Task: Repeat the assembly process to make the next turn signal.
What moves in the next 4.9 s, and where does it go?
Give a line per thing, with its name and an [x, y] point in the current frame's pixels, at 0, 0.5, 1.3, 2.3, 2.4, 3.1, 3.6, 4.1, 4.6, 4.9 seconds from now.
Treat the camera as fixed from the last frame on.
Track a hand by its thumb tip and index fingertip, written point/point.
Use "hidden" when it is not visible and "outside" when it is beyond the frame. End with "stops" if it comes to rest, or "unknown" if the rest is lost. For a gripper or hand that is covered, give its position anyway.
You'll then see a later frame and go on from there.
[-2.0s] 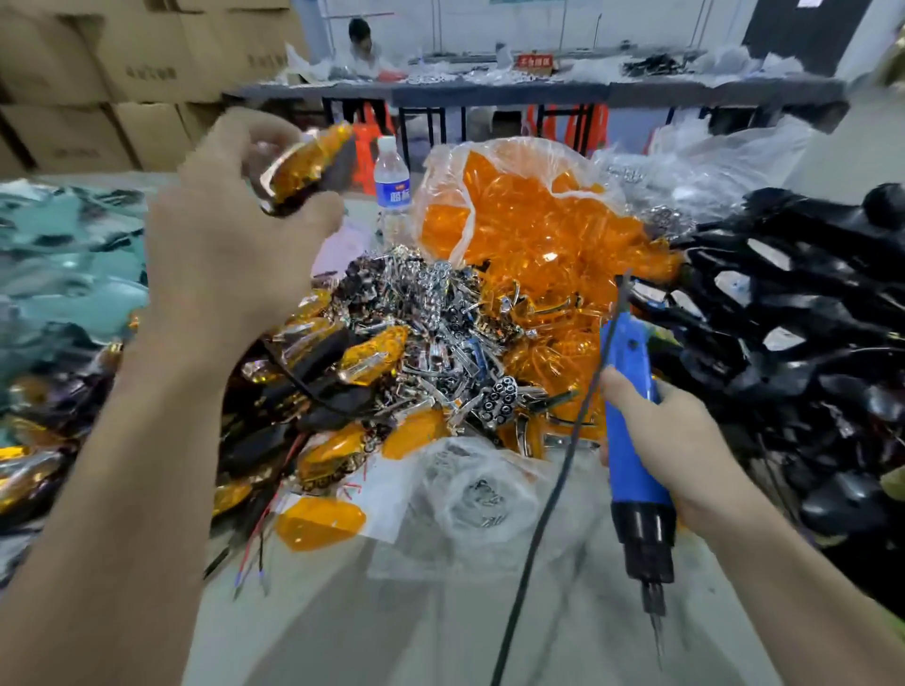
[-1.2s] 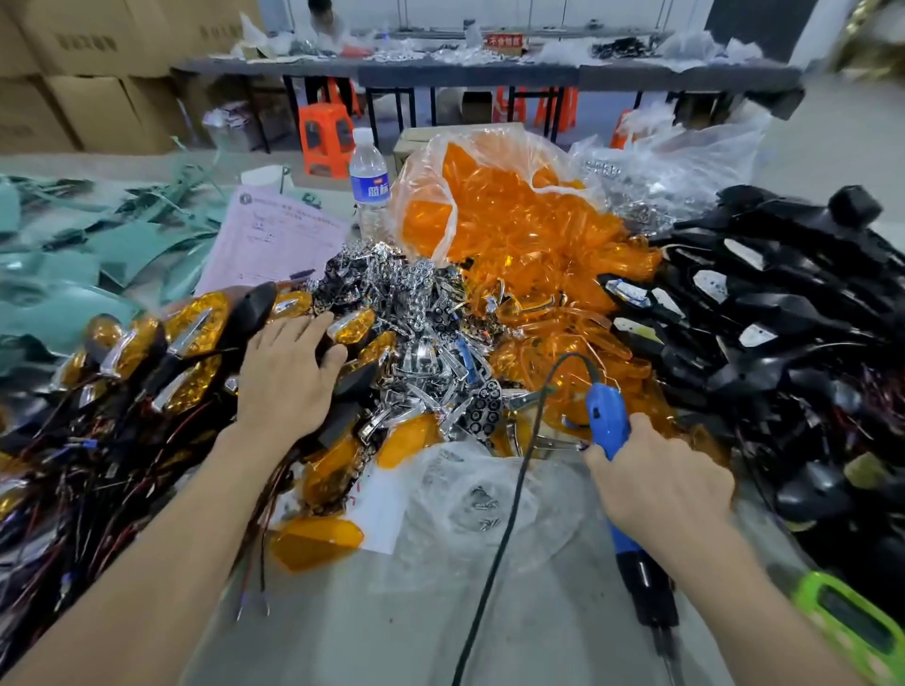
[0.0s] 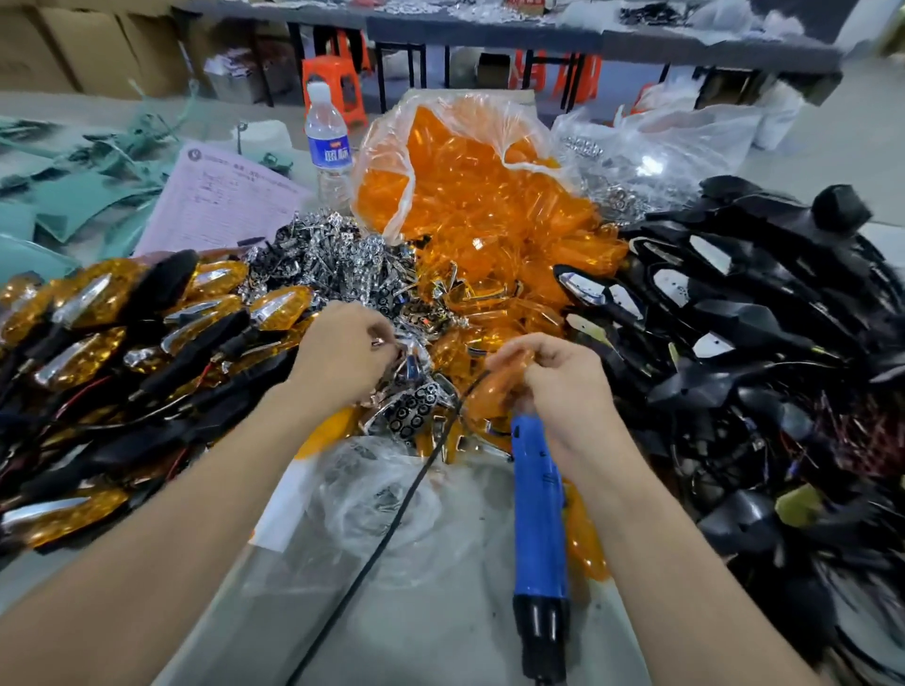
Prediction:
amber lens: [496, 386] [501, 422] [443, 469] [455, 436] [461, 440] [470, 458] [440, 445] [458, 430] [455, 423] [478, 469]
chrome trim strip: [385, 341] [386, 348] [425, 425] [471, 433] [472, 441] [478, 458] [442, 451] [465, 428] hidden hidden
left hand: [392, 344]/[393, 346] [402, 349]/[409, 340] [440, 435]/[443, 419] [435, 444]/[453, 405] [444, 447]/[464, 408] [452, 466]/[478, 433] [415, 461]/[450, 404] [443, 434]/[455, 387] [446, 459]/[474, 383] [472, 456]/[476, 391]
right hand: [516, 374]/[490, 362] [519, 434]/[520, 384] [442, 436]/[436, 426] [493, 435]/[474, 419] [491, 442]/[473, 427] [480, 470]/[482, 415] [461, 447]/[450, 418] [484, 427]/[472, 404] [463, 418]/[456, 404] [495, 462]/[478, 444]

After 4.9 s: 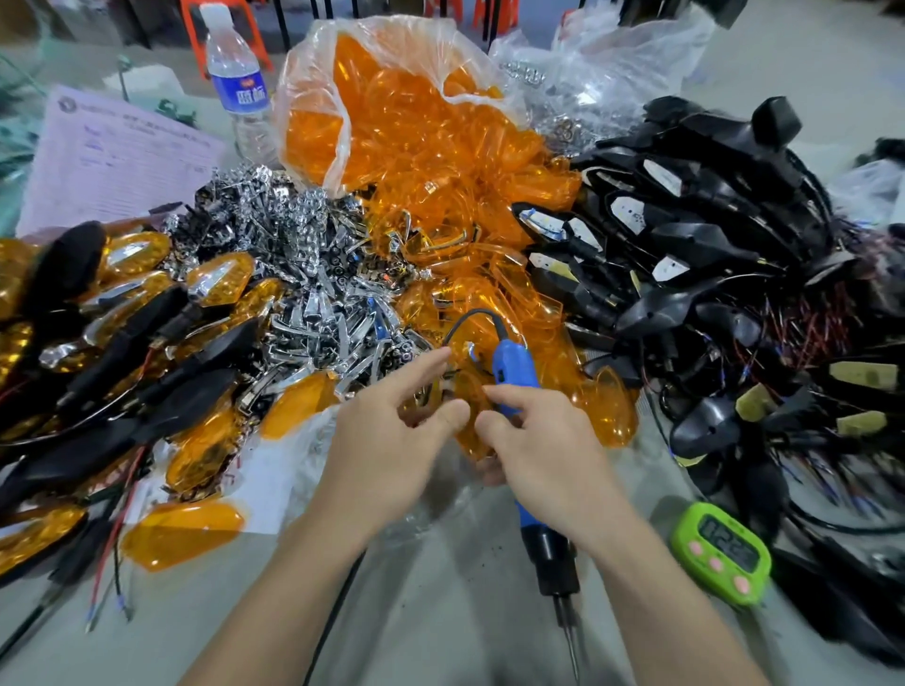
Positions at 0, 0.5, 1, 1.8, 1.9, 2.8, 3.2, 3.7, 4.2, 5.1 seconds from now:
amber lens: [470, 417] [485, 472] [473, 479] stops
black signal housing with wire: hidden [637, 324] [566, 337] [459, 357] [434, 357] [400, 370] [380, 358] [336, 346] [373, 362] [422, 389]
chrome perforated reflector: hidden hidden hidden hidden hidden hidden hidden hidden [423, 320] [448, 380]
left hand: [462, 405]/[457, 340] [472, 428]/[487, 387] [504, 379]/[515, 312] [434, 308]/[463, 297] [416, 314]/[450, 302] [395, 341]/[412, 352] [380, 346]/[403, 342] [328, 337]/[346, 320] [366, 349]/[381, 325] [413, 360]/[438, 367]
right hand: [484, 408]/[465, 393] [669, 344]/[646, 291] [573, 355]/[554, 321] [465, 373]/[443, 340] [437, 367]/[421, 343] [418, 361]/[418, 369] [398, 338]/[401, 362] [374, 281]/[372, 271] [436, 344]/[446, 325] [454, 395]/[445, 386]

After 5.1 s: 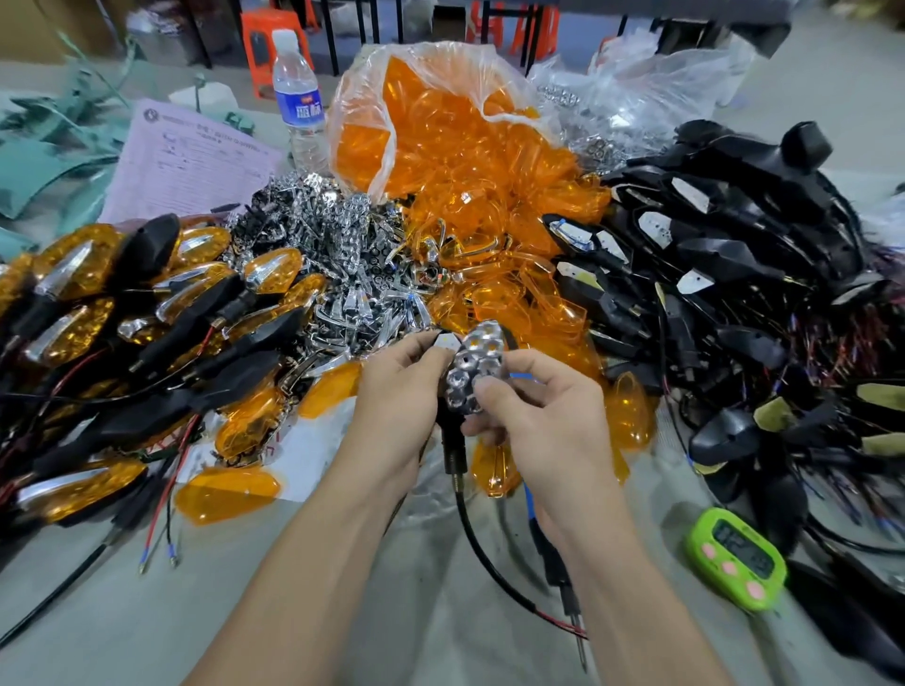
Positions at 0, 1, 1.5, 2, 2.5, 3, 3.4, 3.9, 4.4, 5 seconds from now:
blue electric screwdriver: [537, 516] [537, 516] [537, 516] [537, 516] [537, 516] [537, 516] [529, 479] [519, 441] stops
amber lens: [495, 465] [495, 465] [495, 465] [495, 465] [495, 465] [495, 465] [476, 423] [464, 466] [474, 407] [469, 393]
black signal housing with wire: [450, 376] [469, 382] [475, 381] [496, 382] [482, 377] [422, 386] [415, 392] [415, 398] [436, 405] [458, 407]
chrome perforated reflector: [475, 366] [473, 371] [476, 366] [495, 373] [481, 367] [421, 378] [414, 385] [413, 391] [435, 398] hidden
left hand: [443, 350]/[466, 357] [457, 340]/[488, 334] [459, 331]/[490, 323] [481, 362]/[502, 337] [479, 366]/[505, 368] [413, 376]/[428, 368] [407, 381]/[413, 371] [411, 386]/[396, 360] [440, 395]/[442, 392] [441, 390]/[467, 366]
right hand: [480, 382]/[473, 371] [486, 375]/[490, 378] [473, 387]/[489, 369] [485, 385]/[494, 360] [472, 374]/[483, 353] [485, 446]/[498, 398] [495, 440]/[504, 434] [478, 479]/[468, 464] [463, 447]/[474, 381] [450, 435]/[468, 360]

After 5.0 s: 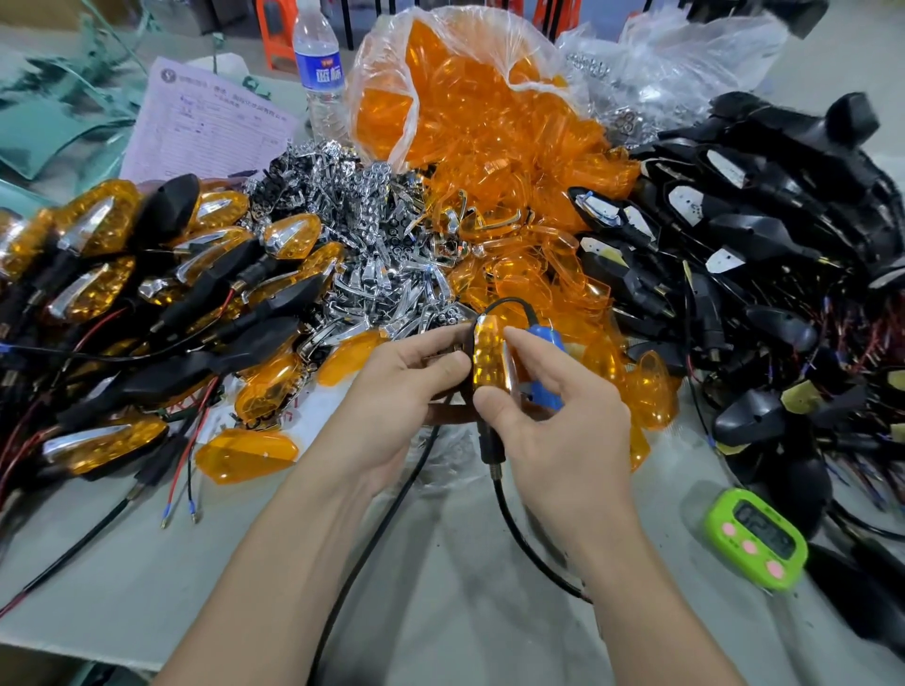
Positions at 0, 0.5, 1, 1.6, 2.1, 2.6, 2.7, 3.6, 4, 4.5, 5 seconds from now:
amber lens: [493, 361] [507, 360] [524, 360] [530, 351] [543, 350] [583, 319] [604, 312] [602, 343] [571, 331] [595, 346] [631, 328]
chrome trim strip: [508, 364] [521, 363] [525, 374] [509, 382] [502, 387] [541, 352] [552, 346] [533, 340] [525, 337] [538, 366] [554, 335]
black signal housing with wire: [481, 375] [484, 372] [497, 370] [517, 375] [531, 371] [536, 347] [544, 342] [532, 343] [551, 327] [549, 339] [561, 333]
left hand: [463, 358]/[491, 334] [476, 370]/[497, 333] [503, 341]/[528, 324] [495, 335]/[530, 313] [512, 331]/[524, 321] [536, 357]/[533, 311] [540, 362]/[538, 307] [544, 369]/[565, 310] [520, 329]/[498, 272] [546, 322]/[591, 327] [581, 337]/[611, 334]
right hand: [473, 402]/[494, 326] [500, 404]/[511, 329] [494, 400]/[500, 325] [502, 376]/[508, 311] [502, 377]/[512, 298] [541, 347]/[551, 304] [568, 332]/[566, 298] [536, 383]/[547, 323] [537, 362]/[546, 323] [532, 390]/[527, 338] [546, 383]/[557, 332]

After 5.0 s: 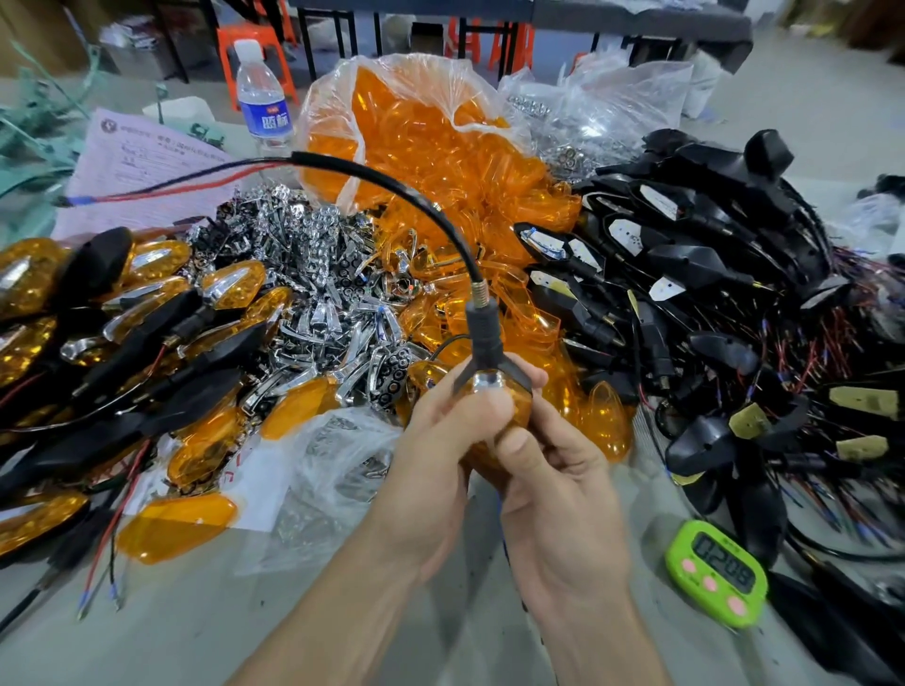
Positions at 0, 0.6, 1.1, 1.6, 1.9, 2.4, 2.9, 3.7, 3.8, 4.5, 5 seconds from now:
amber lens: [495, 417] [490, 411] [489, 423] [471, 410] [493, 391] [544, 350] hidden hidden hidden [404, 397] [418, 390]
chrome trim strip: [485, 385] [476, 392] [468, 421] [460, 408] [486, 378] hidden hidden hidden hidden hidden hidden
black signal housing with wire: [492, 382] [484, 383] [499, 400] [463, 396] [489, 386] [531, 384] [477, 388] [416, 397] [402, 386] [430, 393] [444, 383]
left hand: [508, 388]/[542, 380] [494, 418]/[525, 386] [494, 391]/[528, 399] [457, 357]/[508, 379] [433, 347]/[474, 375] [538, 417]/[540, 358] [496, 404]/[507, 362] [438, 400]/[451, 333] [422, 384]/[435, 328] [425, 371]/[433, 329] [439, 376]/[449, 322]
right hand: [479, 436]/[490, 379] [464, 435]/[480, 361] [460, 447]/[493, 374] [463, 434]/[466, 376] [500, 396]/[505, 369] [581, 314]/[535, 396] [493, 385]/[490, 326] [434, 376]/[453, 335] [426, 363]/[444, 336] [410, 411]/[411, 351] [420, 419]/[433, 338]

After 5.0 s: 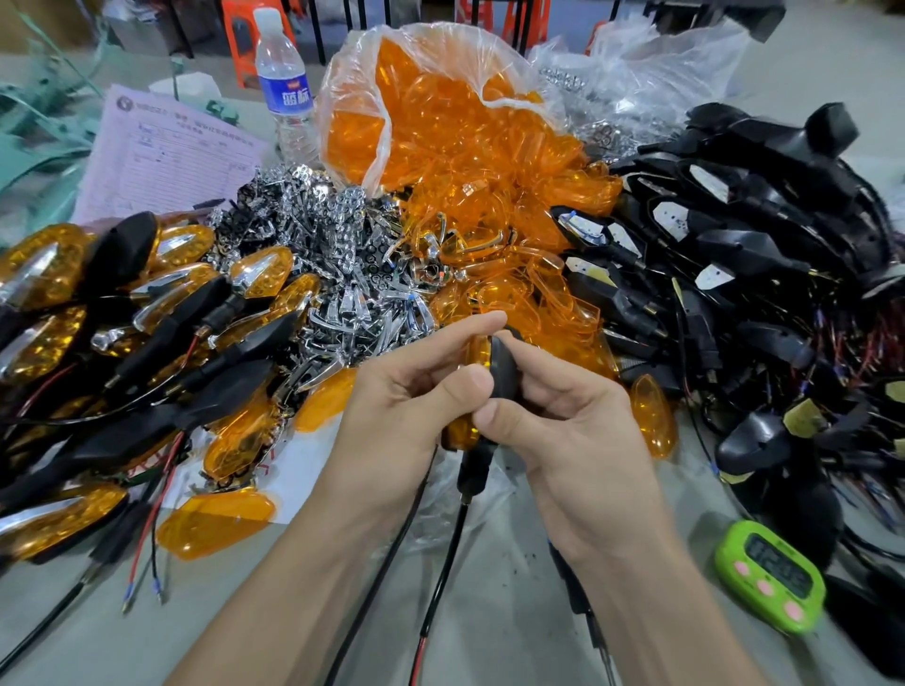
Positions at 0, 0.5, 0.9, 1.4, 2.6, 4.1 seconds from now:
amber lens: [471, 389] [459, 385] [472, 395] [467, 409] [466, 389] hidden
black signal housing with wire: [499, 382] [488, 389] [498, 395] [495, 407] [486, 409] [308, 420]
left hand: [495, 375]/[504, 317] [474, 394]/[493, 336] [465, 356]/[489, 319] [461, 353]/[509, 353] [493, 448]/[475, 353] [319, 402]/[331, 400]
right hand: [477, 420]/[484, 333] [457, 411]/[465, 342] [445, 429]/[440, 362] [440, 452]/[428, 366] [473, 409]/[486, 335] [429, 453]/[409, 466]

